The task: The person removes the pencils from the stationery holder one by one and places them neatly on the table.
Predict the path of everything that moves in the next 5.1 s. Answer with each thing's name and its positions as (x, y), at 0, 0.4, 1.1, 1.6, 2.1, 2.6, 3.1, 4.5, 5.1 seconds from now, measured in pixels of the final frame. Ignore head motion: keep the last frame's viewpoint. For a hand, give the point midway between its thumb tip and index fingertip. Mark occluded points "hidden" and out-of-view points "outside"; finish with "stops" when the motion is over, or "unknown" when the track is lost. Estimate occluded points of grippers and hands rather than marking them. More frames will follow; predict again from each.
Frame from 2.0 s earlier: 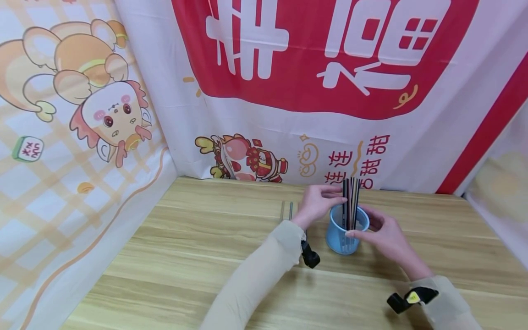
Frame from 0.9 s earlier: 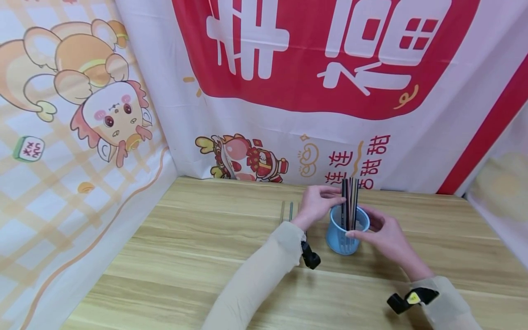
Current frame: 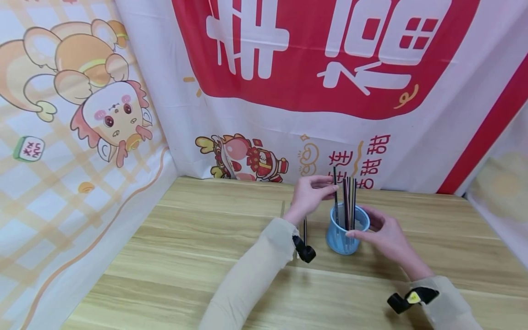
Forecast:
black pencil with white lettering: (336, 202) (332, 188) (309, 173) (282, 180) (268, 196) (266, 212) (267, 222) (271, 217) (271, 217)
left hand: (331, 182) (326, 168) (302, 153) (279, 163) (268, 176) (268, 193) (269, 204) (269, 197) (288, 182)

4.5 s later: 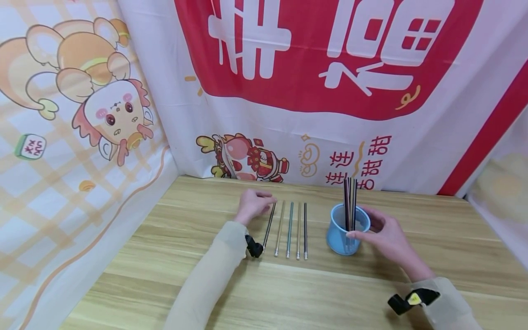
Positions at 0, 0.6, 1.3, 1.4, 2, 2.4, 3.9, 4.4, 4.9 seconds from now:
black pencil with silver end: hidden hidden hidden hidden (347, 211) (346, 211) (341, 204) (336, 199) (326, 184)
left hand: (270, 197) (289, 183) (323, 189) (327, 190) (341, 194) (342, 194) (338, 189) (332, 180) (317, 163)

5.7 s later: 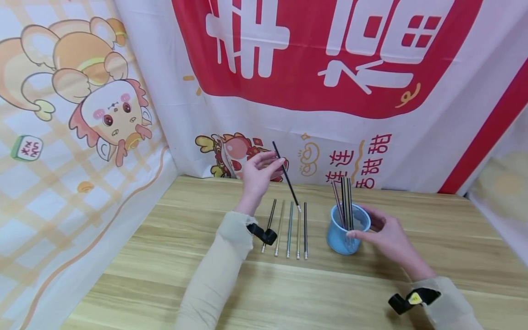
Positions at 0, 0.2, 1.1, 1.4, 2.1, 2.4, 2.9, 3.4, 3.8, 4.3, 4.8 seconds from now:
black pencil with silver end: (286, 176) (279, 178) (262, 196) (260, 205) (257, 221) stops
left hand: (277, 156) (271, 158) (260, 172) (260, 182) (260, 202) (261, 206) (262, 207) (262, 206) (262, 204) (268, 186) (297, 183)

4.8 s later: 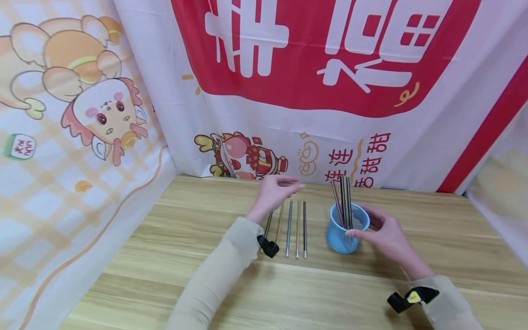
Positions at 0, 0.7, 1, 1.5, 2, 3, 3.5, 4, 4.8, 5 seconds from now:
red striped pencil: (337, 203) (337, 203) (338, 204) (338, 204) (338, 205) (334, 197) (326, 186) (303, 177) (275, 187) (268, 190)
left hand: (297, 182) (331, 192) (333, 193) (333, 194) (333, 194) (325, 180) (313, 166) (295, 159) (269, 165) (263, 168)

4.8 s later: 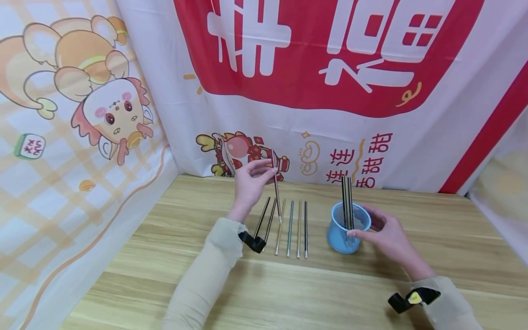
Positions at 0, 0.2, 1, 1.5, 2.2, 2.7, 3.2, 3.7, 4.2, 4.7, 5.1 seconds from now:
red striped pencil: (276, 187) (270, 190) (252, 203) (251, 213) (250, 218) (251, 218) (250, 219) (255, 217) stops
left hand: (270, 165) (264, 168) (256, 183) (253, 196) (255, 203) (254, 204) (254, 203) (255, 193) (279, 179) (315, 179) (335, 187)

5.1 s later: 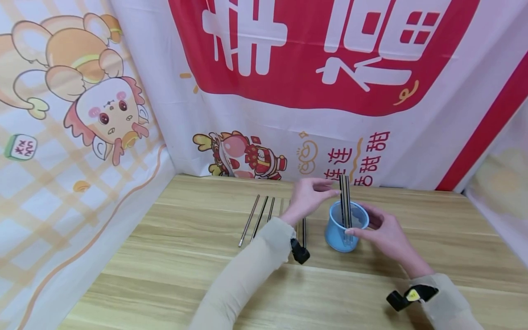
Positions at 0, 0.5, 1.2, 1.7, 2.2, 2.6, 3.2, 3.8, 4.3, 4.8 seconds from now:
black pencil with white lettering: (342, 204) (342, 204) (343, 205) (340, 203) (334, 196) (327, 183) (295, 176) (252, 185) (246, 196) (242, 211)
left hand: (333, 186) (338, 189) (339, 190) (336, 186) (329, 177) (317, 163) (284, 161) (248, 170) (247, 175) (244, 192)

